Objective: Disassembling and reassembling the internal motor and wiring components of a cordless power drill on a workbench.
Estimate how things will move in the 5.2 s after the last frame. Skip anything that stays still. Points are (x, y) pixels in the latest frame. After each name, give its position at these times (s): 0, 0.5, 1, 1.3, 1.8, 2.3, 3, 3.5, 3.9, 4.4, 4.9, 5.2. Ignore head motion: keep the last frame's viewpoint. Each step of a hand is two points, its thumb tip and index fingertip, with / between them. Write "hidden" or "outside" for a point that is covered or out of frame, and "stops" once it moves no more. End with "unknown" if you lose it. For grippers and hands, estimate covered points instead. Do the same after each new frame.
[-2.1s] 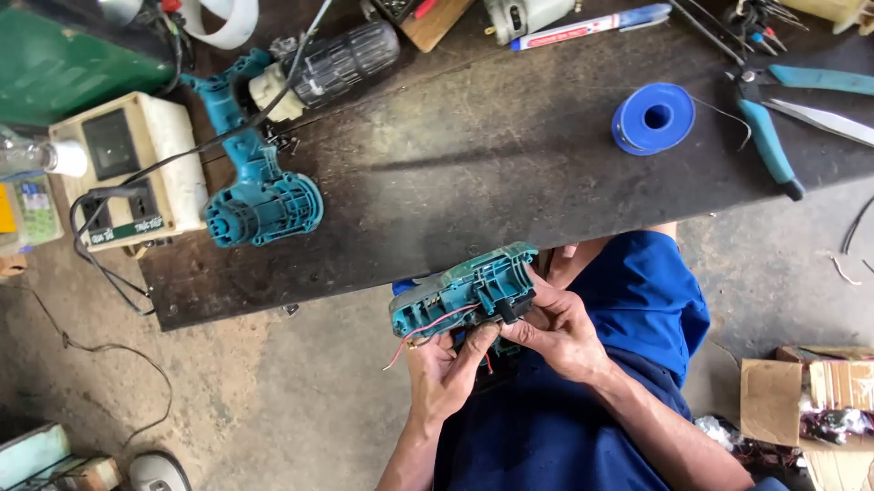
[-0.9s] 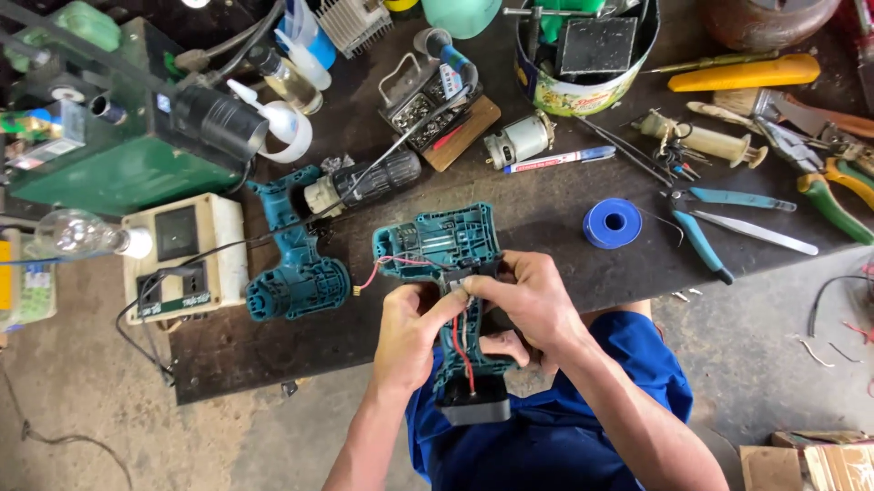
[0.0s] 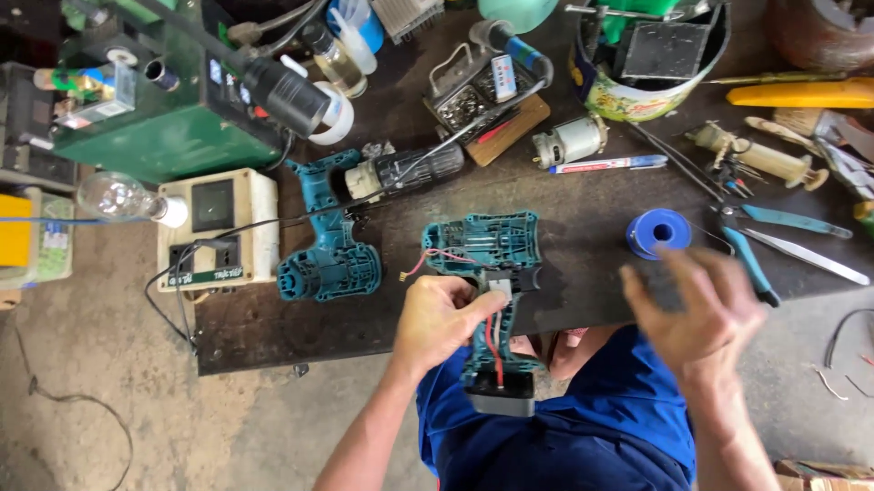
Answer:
left hand: (504, 296)/(476, 328) (497, 303)/(479, 309) (430, 262)/(430, 238) (418, 244)/(431, 243) (428, 248)/(430, 236) (427, 248)/(423, 230) (424, 250)/(422, 239) (424, 249)/(421, 235) (429, 251)/(434, 244) (417, 285)/(400, 251) (407, 259)/(398, 240) (406, 271)/(404, 252)
right hand: (630, 265)/(660, 245) (648, 220)/(666, 210) (493, 229)/(490, 217) (467, 232)/(461, 220) (447, 253)/(445, 243) (444, 245)/(442, 242) (474, 211)/(467, 207) (546, 169)/(537, 117) (549, 168)/(542, 113) (552, 165)/(551, 110) (550, 166)/(556, 109) (557, 169)/(564, 115)

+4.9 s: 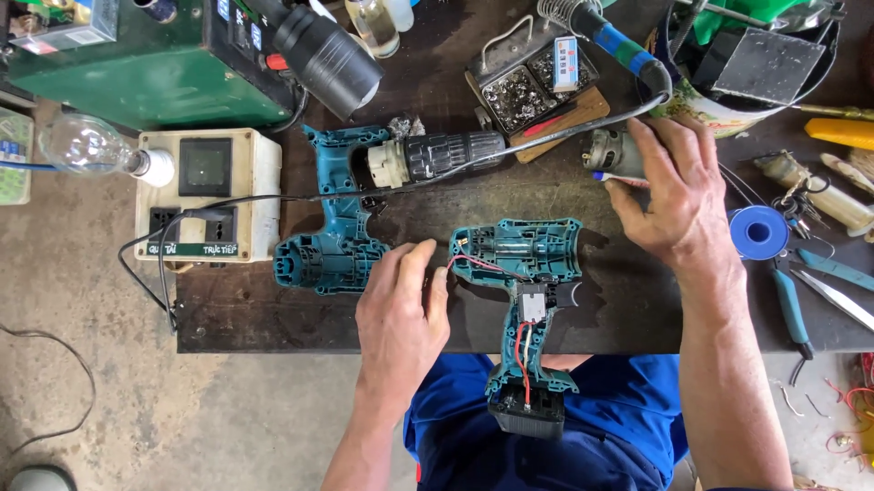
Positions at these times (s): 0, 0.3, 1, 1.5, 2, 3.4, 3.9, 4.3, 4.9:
silver cylindrical DC motor: (624, 153) (625, 155) (622, 167) (609, 186) (600, 195) (599, 209) (598, 199) (616, 207) (619, 200)
white marker pen with blue cap: (634, 181) (647, 186) (650, 194) (701, 195) (726, 196) stops
left hand: (439, 269)/(432, 245) (434, 280)/(435, 258) (456, 230)/(474, 205) (478, 226)/(495, 214) (456, 301)/(458, 258) (524, 213)/(530, 195) (516, 222)/(521, 199) (532, 220)/(536, 197) (531, 222)/(541, 207)
right hand: (609, 179)/(637, 118) (615, 183)/(637, 124) (605, 189)/(620, 147) (592, 208)/(608, 163) (583, 216)/(594, 174) (586, 236)/(593, 182) (590, 230)/(599, 176) (650, 162)/(610, 176) (633, 195)/(601, 179)

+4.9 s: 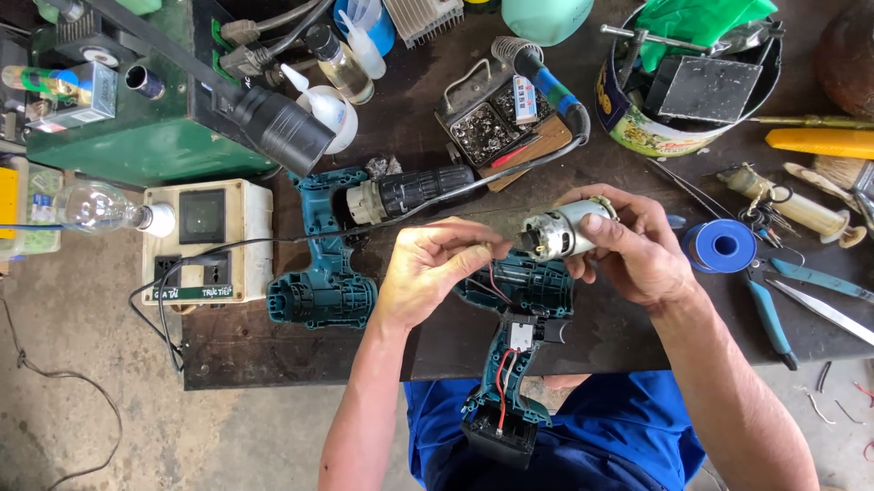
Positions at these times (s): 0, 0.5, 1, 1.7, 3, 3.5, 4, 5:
silver cylindrical DC motor: (567, 229) (559, 233) (560, 234) (560, 232) (559, 236) (558, 236) (557, 238) (542, 248)
left hand: (492, 253)/(501, 238) (507, 252)/(502, 234) (505, 251)/(499, 235) (502, 248)/(503, 233) (495, 250)/(505, 244) (496, 247)/(506, 244) (499, 246)/(509, 243) (471, 254)/(470, 273)
right hand: (587, 221)/(561, 206) (577, 231)/(559, 209) (576, 235)/(559, 213) (577, 232)/(559, 211) (567, 243)/(557, 213) (569, 241)/(556, 212) (569, 244)/(554, 214) (548, 270)/(552, 223)

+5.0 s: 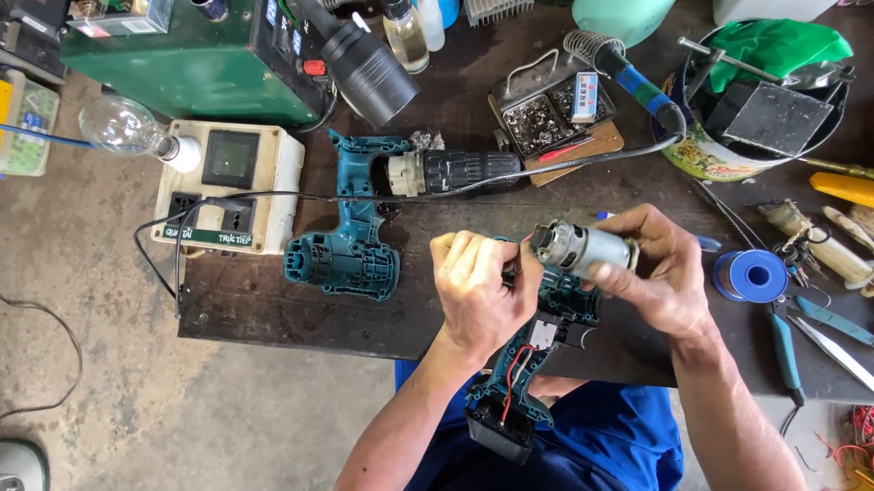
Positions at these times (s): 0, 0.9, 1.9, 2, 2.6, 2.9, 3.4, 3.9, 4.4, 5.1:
silver cylindrical DC motor: (584, 251) (588, 265) (569, 266) stops
left hand: (519, 244)/(516, 263) (505, 279)/(504, 261) (512, 269)/(518, 270) (512, 268)/(518, 271) (511, 268)/(515, 273) (509, 271)/(514, 277) stops
right hand: (590, 273)/(597, 228) (586, 279)/(587, 236) (562, 284)/(561, 240) stops

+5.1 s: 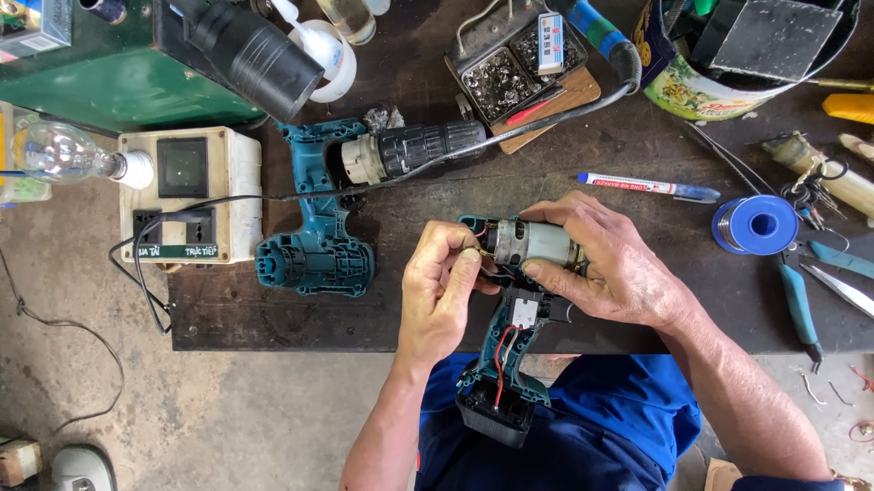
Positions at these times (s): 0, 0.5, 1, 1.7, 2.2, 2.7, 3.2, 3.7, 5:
left hand: (470, 249)/(483, 260) (472, 249)/(485, 255) (465, 245)/(479, 252) (465, 245)/(477, 250) (469, 250)/(481, 253) (472, 257)/(482, 259) (425, 273)/(433, 263) (447, 287)/(444, 249) (448, 270)/(454, 266)

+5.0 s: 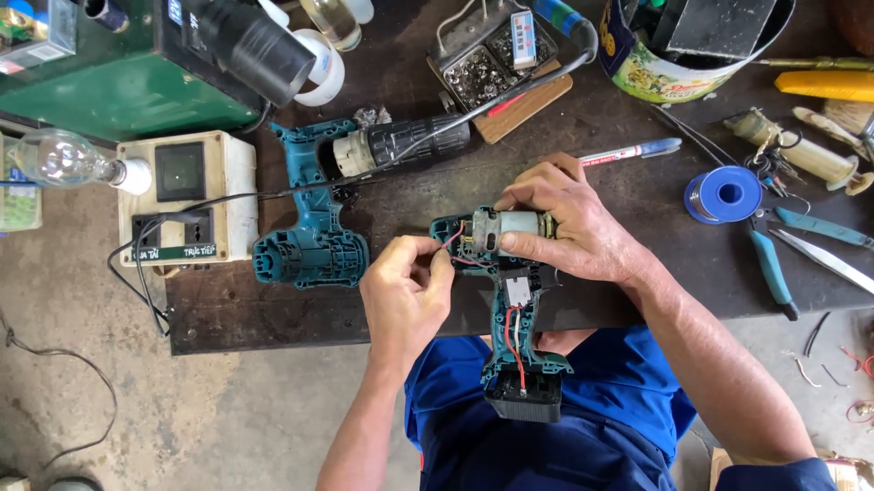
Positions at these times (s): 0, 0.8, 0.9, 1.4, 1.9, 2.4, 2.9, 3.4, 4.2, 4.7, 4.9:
teal drill housing half with trigger switch and wires: (513, 297) (515, 296) (514, 295) (513, 294) (506, 291) (507, 294) (509, 295) (506, 296) (496, 306) stops
silver cylindrical DC motor: (508, 230) (502, 230) (503, 230) (498, 232) (489, 233) (485, 230) (480, 237) (473, 239) (466, 245) stops
white marker pen with blue cap: (619, 154) (619, 154) (619, 154) (619, 154) (587, 150) (597, 153) (605, 151) stops
left hand: (440, 254)/(446, 251) (445, 257)/(443, 256) (441, 257)/(435, 249) (445, 274)/(441, 256) (483, 277)/(465, 213) (485, 256)/(476, 207) (483, 254)/(465, 216) (473, 261)/(457, 223) (471, 267)/(448, 228) (475, 271)/(456, 226) (471, 270)/(455, 226)
right hand: (502, 243)/(501, 209) (497, 245)/(501, 208) (497, 248)/(502, 209) (499, 245)/(502, 206) (500, 254)/(499, 194) (518, 241)/(505, 202) (544, 303)/(562, 260) (554, 304)/(568, 279) (543, 303)/(540, 274) (410, 166)/(425, 111) (419, 172)/(418, 116)

